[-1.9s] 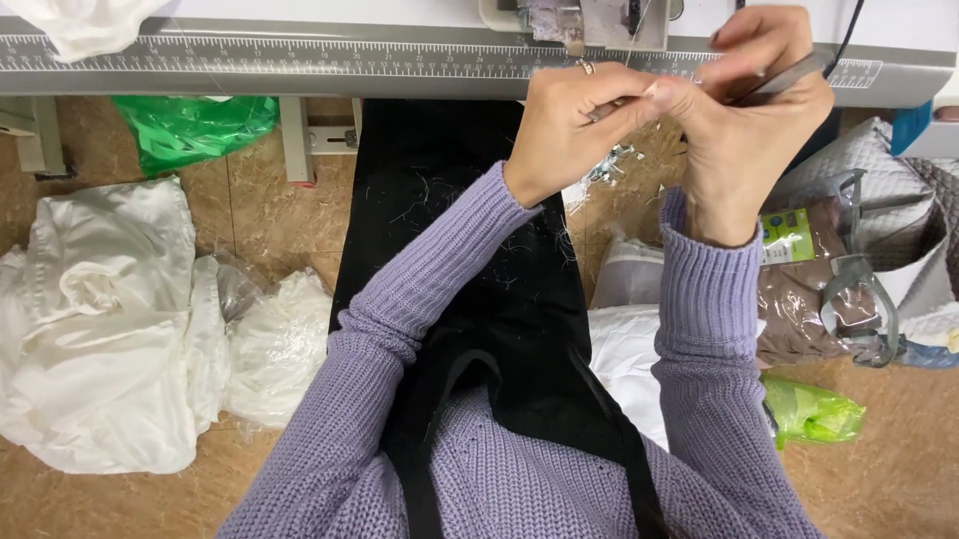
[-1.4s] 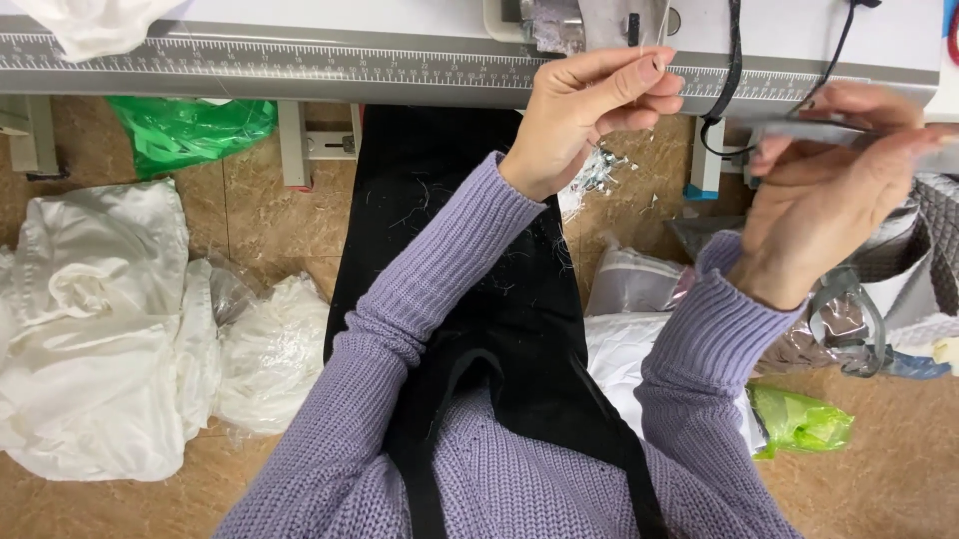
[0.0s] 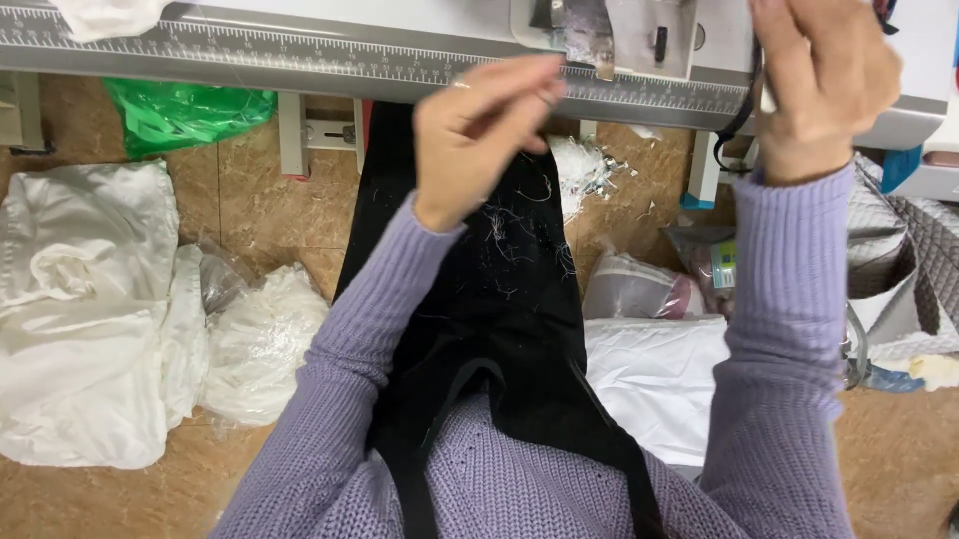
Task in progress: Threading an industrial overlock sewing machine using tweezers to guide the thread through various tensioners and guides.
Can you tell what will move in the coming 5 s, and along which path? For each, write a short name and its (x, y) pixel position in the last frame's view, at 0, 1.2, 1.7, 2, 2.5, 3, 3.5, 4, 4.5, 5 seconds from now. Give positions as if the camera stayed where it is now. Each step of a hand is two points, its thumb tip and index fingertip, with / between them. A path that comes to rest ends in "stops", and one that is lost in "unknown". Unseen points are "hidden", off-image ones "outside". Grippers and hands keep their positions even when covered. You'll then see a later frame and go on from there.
metal tweezers: (767, 93) hidden hidden hidden hidden outside outside outside outside outside
left hand: (542, 96)/(551, 67) (429, 48)/(435, 33) (427, 48)/(434, 34) (427, 49)/(435, 34) (429, 50)/(437, 35) stops

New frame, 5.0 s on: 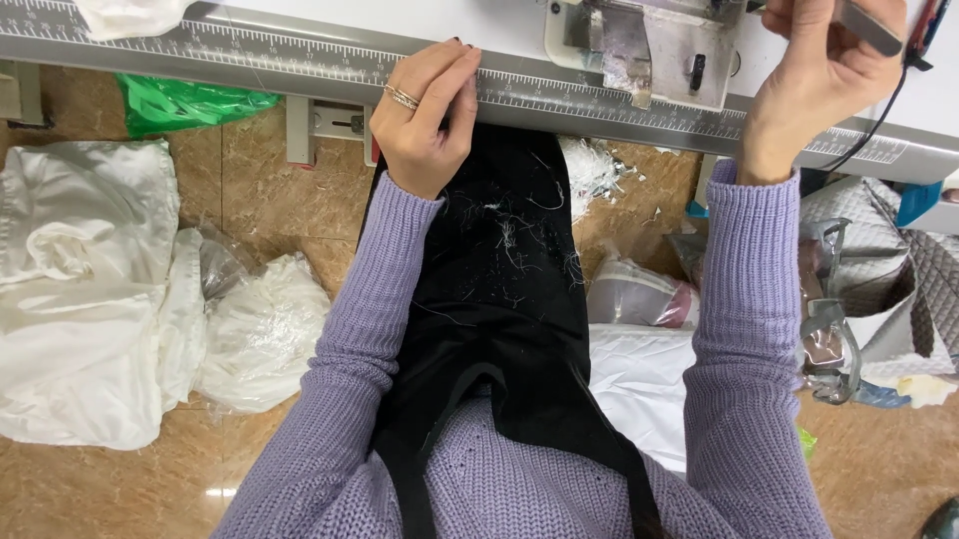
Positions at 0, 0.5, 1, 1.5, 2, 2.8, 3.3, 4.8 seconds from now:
metal tweezers: (865, 25) (835, 32) (762, 82) (714, 19) outside outside outside (665, 1)
left hand: (466, 64)/(477, 57) (466, 64)/(478, 57) (470, 66)/(482, 58) (472, 67)/(484, 64) (470, 75)/(484, 71) (473, 80)/(485, 72) (470, 81)/(486, 73) (478, 83)/(488, 75)
right hand: outside outside (739, 25)/(744, 30) (720, 21)/(722, 27) outside/(678, 11) (682, 8)/(670, 22) (675, 16)/(668, 28) outside/(650, 1)

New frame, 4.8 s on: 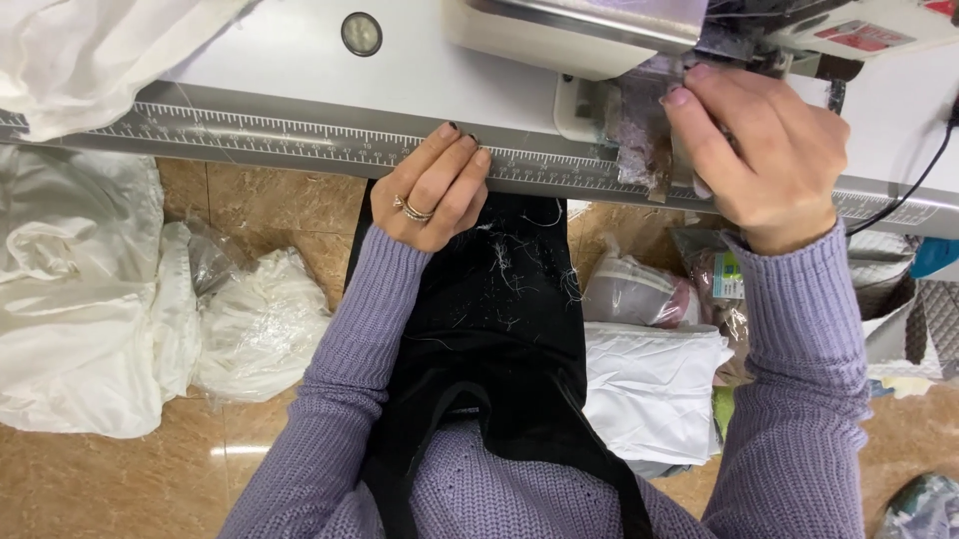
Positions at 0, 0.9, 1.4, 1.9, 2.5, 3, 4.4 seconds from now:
metal tweezers: (691, 90) (763, 107) (728, 199) (799, 89) (807, 82) (798, 89) (719, 62)
left hand: (473, 159)/(485, 152) (473, 159)/(486, 152) (580, 230)/(564, 184) (437, 151)/(434, 108) (440, 142)/(445, 109) stops
right hand: (680, 78)/(673, 89) (716, 80)/(745, 76) (714, 193)/(718, 183) (777, 64)/(803, 66) (787, 51)/(811, 50) (762, 53)/(777, 56) (712, 65)/(702, 88)

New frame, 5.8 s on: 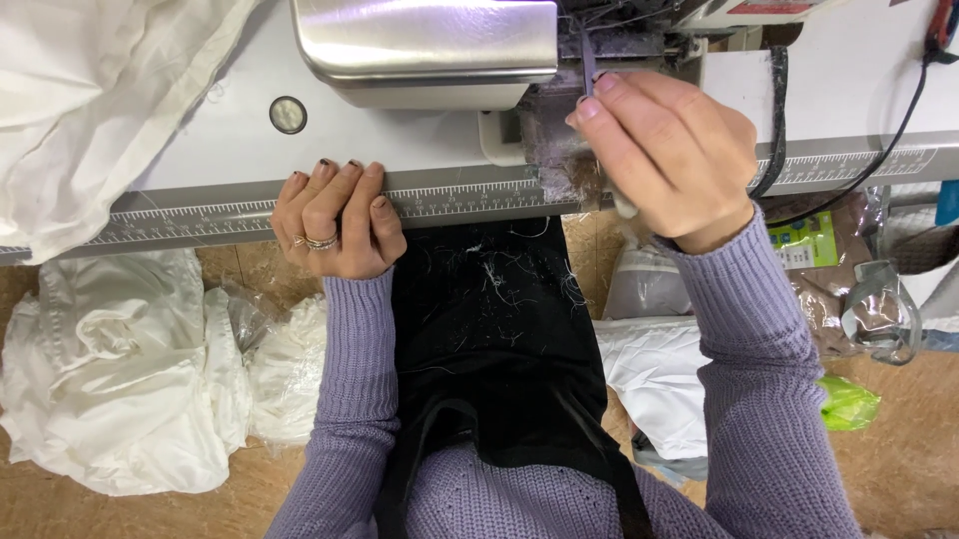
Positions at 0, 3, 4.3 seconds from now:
metal tweezers: (590, 78) hidden (722, 48)
right hand: (582, 99)/(586, 104) outside (639, 50)/(653, 50)

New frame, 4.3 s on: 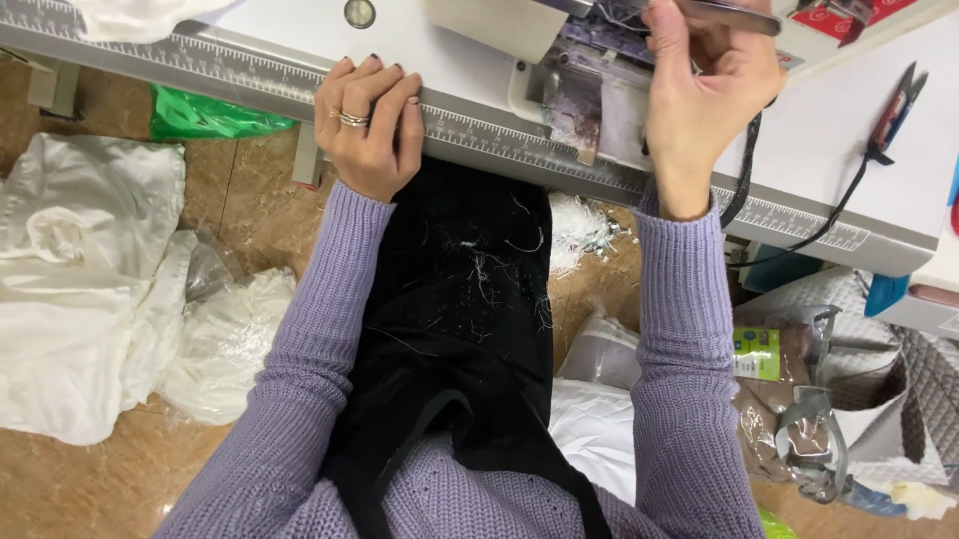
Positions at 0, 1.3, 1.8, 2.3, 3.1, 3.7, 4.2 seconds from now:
metal tweezers: (719, 13) (701, 43) (693, 44) (699, 47) (614, 4) outside (756, 36)
hinged metal cloth plate cover: (498, 22) (498, 22) (498, 22) (498, 22) outside outside outside
left hand: (411, 96)/(415, 78) (412, 96)/(417, 75) (412, 97)/(415, 75) (412, 99)/(415, 75) (552, 66)/outside (501, 35)/outside outside
right hand: outside/(669, 10) outside/(646, 68) outside/(662, 4) outside/(647, 37) (599, 66)/(591, 53) (596, 49)/(627, 33) (751, 19)/outside

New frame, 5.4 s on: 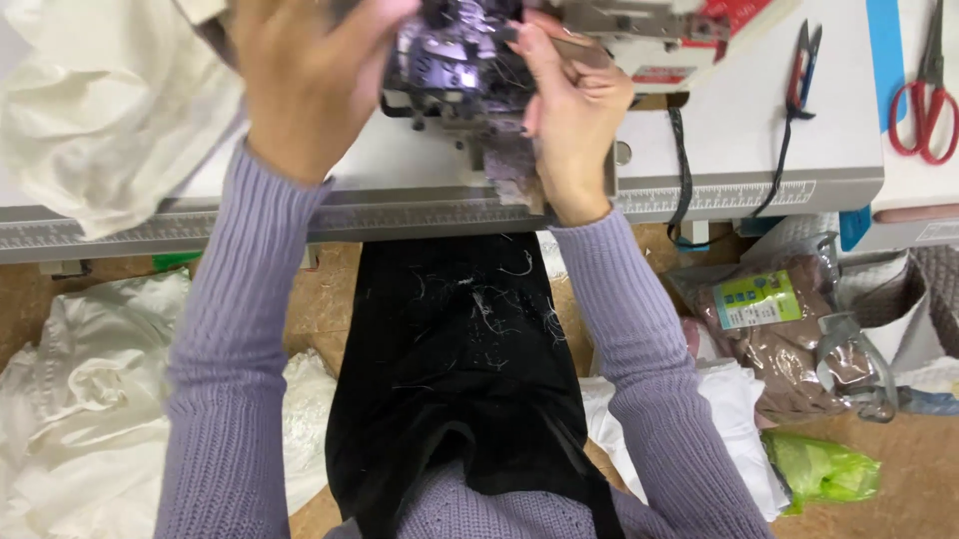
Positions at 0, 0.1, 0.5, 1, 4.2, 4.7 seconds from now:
left hand: outside/(398, 4) outside outside outside (300, 28)/(290, 18) (291, 24)/(300, 21)
right hand: (532, 37)/(526, 40) (526, 34)/(517, 59) (530, 28)/(531, 18) (535, 25)/(524, 63) unknown

